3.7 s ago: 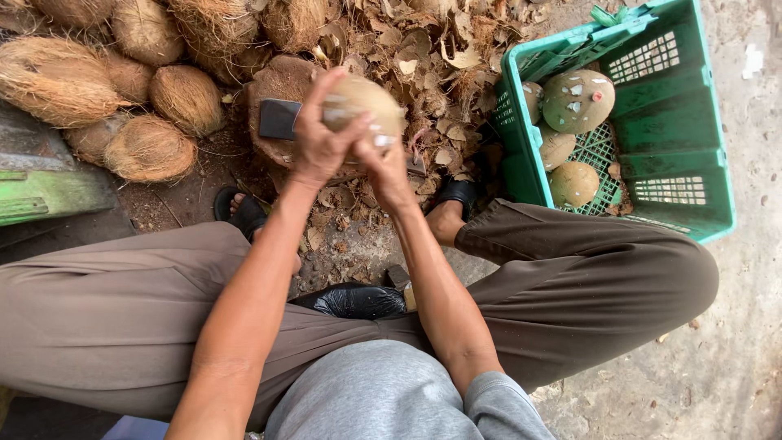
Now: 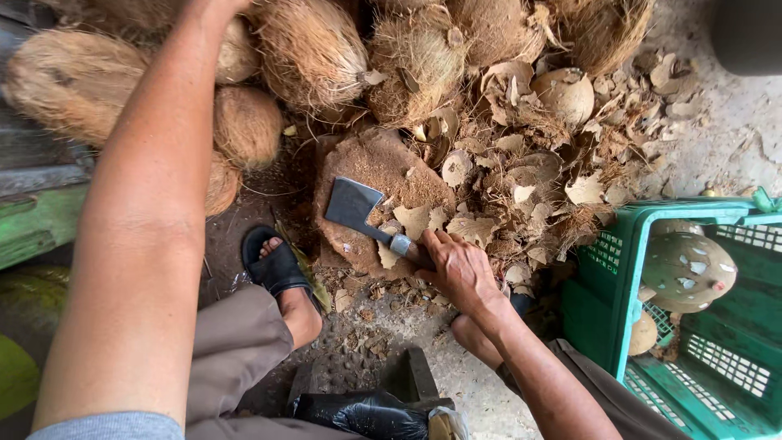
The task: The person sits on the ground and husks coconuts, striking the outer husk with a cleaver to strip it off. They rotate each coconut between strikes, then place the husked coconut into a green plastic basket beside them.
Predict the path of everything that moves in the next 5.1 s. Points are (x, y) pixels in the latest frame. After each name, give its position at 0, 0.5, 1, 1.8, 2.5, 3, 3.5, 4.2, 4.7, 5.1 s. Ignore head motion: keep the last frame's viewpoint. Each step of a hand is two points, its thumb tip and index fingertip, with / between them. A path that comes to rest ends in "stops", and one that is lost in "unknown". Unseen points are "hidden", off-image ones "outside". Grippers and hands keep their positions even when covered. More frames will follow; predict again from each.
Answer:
cleaver with wooden handle: (381, 232) (382, 239) (385, 225) (540, 204) (515, 228) (579, 208) (491, 249) (433, 245) (435, 234) (436, 243)
fibrous tan coconut: hidden hidden (258, 7) (346, 172) (352, 166) (357, 168) (366, 176) (375, 175) stops
right hand: (418, 274)/(433, 249) (418, 281)/(434, 254) (421, 259)/(432, 234) (535, 220)/(547, 225) (516, 241)/(515, 243) (557, 218)/(557, 226) (450, 268)/(452, 265) (415, 258)/(416, 272) (409, 257)/(413, 277) (417, 252)/(419, 275)

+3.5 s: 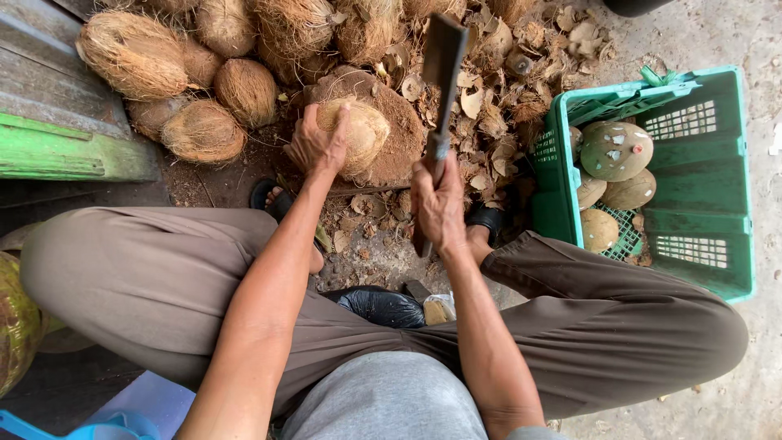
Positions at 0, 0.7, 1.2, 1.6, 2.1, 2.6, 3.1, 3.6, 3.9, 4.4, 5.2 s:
cleaver with wooden handle: (441, 122) (406, 157) (407, 152) (407, 152) (415, 144) (399, 156) (408, 156) (410, 153) (409, 165) (384, 155) (399, 141)
left hand: (342, 111)/(322, 115) (351, 105)/(333, 105) (358, 112)/(337, 113) (364, 110)/(344, 108) (364, 114)/(347, 112) (371, 128)/(350, 95) (363, 112)/(333, 104) (358, 109)/(327, 108) (343, 108)/(321, 112) (316, 114)/(314, 106) (340, 119)/(323, 105)
right hand: (420, 168)/(423, 170) (395, 186)/(399, 198) (391, 189)/(397, 205) (396, 178)/(401, 199) (399, 182)/(403, 200) (385, 194)/(391, 207) (390, 189)/(398, 205) (389, 190)/(395, 207) (390, 196)/(393, 207) (383, 189)/(388, 203) (408, 165)/(425, 142)

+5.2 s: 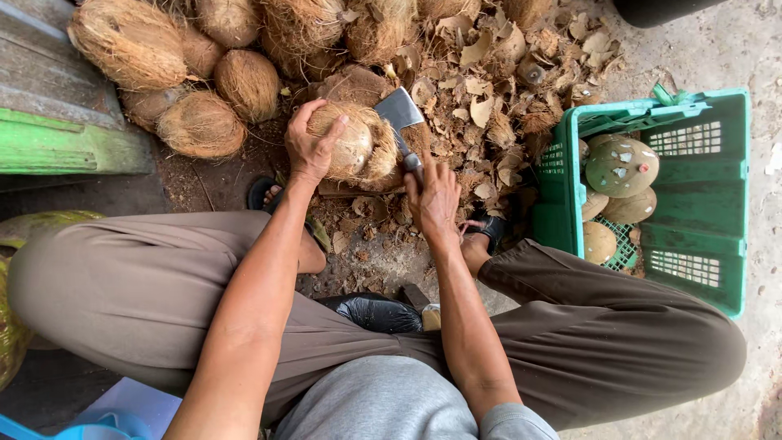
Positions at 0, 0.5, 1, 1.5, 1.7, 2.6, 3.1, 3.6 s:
fibrous tan coconut: (345, 142) (345, 144) (344, 137) (339, 140) (334, 136) (335, 124) (329, 121) (339, 128)
left hand: (345, 119)/(328, 103) (356, 131)/(331, 91) (355, 114)/(327, 101) (347, 115)/(308, 109) (340, 110)/(305, 102) (319, 105)/(293, 105) (361, 128)/(302, 88) (365, 143)/(325, 88)
right hand: (412, 170)/(430, 147) (377, 175)/(377, 178) (362, 171)/(378, 185) (358, 185)/(359, 195) (352, 181)/(360, 185) (356, 177)/(353, 178) (364, 199)/(381, 217) (399, 217)/(408, 222)

